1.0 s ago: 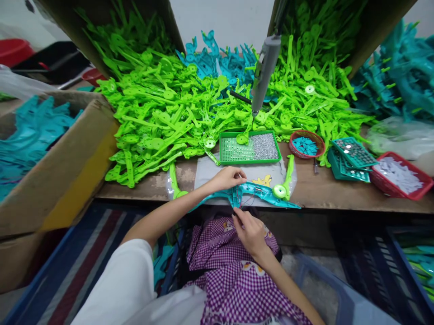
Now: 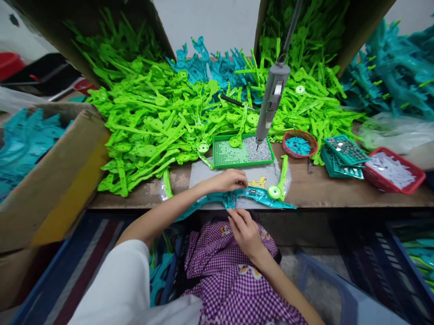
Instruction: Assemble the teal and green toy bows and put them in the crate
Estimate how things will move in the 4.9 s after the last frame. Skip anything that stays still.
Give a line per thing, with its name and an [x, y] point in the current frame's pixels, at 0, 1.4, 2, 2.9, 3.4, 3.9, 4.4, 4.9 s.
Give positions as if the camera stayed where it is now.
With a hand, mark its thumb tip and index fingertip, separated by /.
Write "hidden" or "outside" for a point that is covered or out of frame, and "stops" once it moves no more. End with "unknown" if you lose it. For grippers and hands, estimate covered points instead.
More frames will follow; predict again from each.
left hand: [245, 187]/[247, 189] [232, 199]/[234, 198] [238, 193]/[241, 189] [240, 187]/[241, 184] [238, 187]/[240, 187] [238, 186]/[254, 190] [247, 193]/[248, 191] [244, 190]/[244, 191]
right hand: [232, 221]/[228, 209] [239, 187]/[238, 185] [242, 187]/[242, 187] [244, 183]/[240, 183] [247, 192]/[242, 190] [242, 222]/[235, 213] stops

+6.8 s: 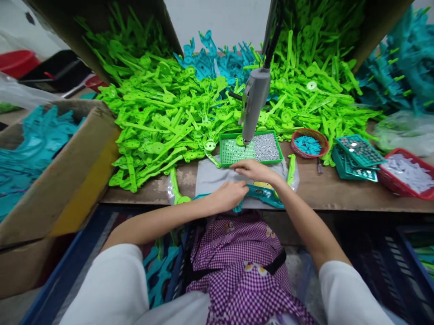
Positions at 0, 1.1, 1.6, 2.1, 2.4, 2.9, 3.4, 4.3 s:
left hand: [243, 193]/[244, 195] [246, 188]/[244, 188] [246, 194]/[246, 191] [247, 194]/[245, 194] [244, 197]/[244, 196] [243, 197]/[243, 197] [241, 196]/[243, 194] [244, 205]/[246, 196]
right hand: [237, 171]/[230, 170] [237, 201]/[240, 195] [248, 180]/[247, 182] [250, 188]/[246, 186] [244, 187]/[243, 187] [244, 190]/[244, 192] stops

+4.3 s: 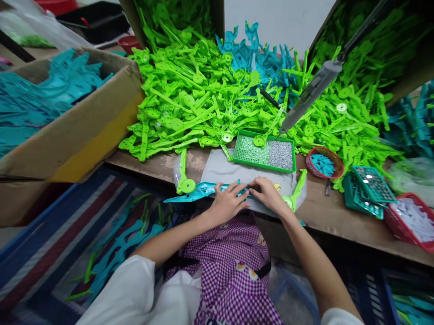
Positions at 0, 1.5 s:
right hand: [249, 189]/[249, 189] [265, 211]/[262, 199]

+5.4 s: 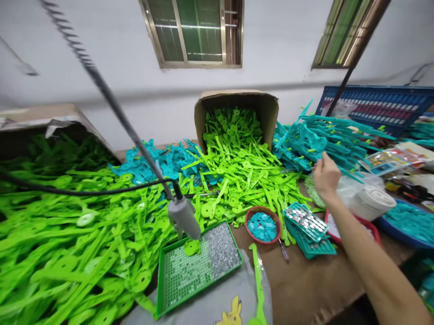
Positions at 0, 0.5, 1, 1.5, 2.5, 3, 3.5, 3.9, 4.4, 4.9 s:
teal bow cover shell: [313, 144] [284, 167] [278, 181] [229, 241] [230, 223] [241, 231] [230, 270] [215, 324] outside outside
teal bow cover shell: hidden [306, 137] [280, 154] [265, 205] [271, 193] stops
right hand: [317, 162]/[320, 154] [310, 206]/[313, 192] [312, 226]/[310, 217] outside/[198, 321] [243, 214]/[233, 210] [256, 232]/[246, 221] unknown

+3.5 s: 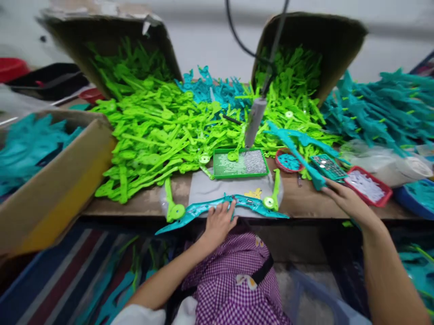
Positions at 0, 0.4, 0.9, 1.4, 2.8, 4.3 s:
teal bow half with green arms: [229, 201] [227, 204] [225, 206] [229, 211] stops
teal bow cover shell: [262, 166] [251, 181] [247, 185] [224, 204] [226, 204] [226, 208]
left hand: [235, 215]/[235, 201] [236, 217]/[234, 203] [236, 217]/[235, 203] [234, 218]/[235, 214] [234, 221]/[234, 213] [171, 232]/[173, 217]

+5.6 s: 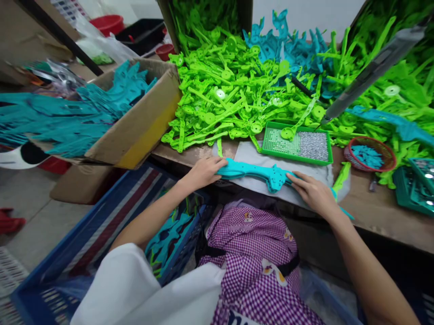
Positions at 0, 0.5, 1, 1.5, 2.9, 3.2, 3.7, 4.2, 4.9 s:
grey electric screwdriver: [372, 74] [372, 74] [372, 74] [372, 74] [372, 74] [348, 90] [345, 92] [344, 99] [371, 84]
left hand: [220, 174]/[229, 162] [221, 175]/[229, 166] [220, 178]/[224, 171] [260, 178]/[263, 170] [263, 180]/[268, 170] stops
right hand: [293, 185]/[287, 175] [294, 185]/[286, 175] [293, 186]/[286, 175] [293, 185]/[286, 175] [320, 143]/[335, 120] [315, 101]/[320, 99] [321, 108]/[320, 110] [326, 115]/[316, 118] [354, 105]/[336, 110]

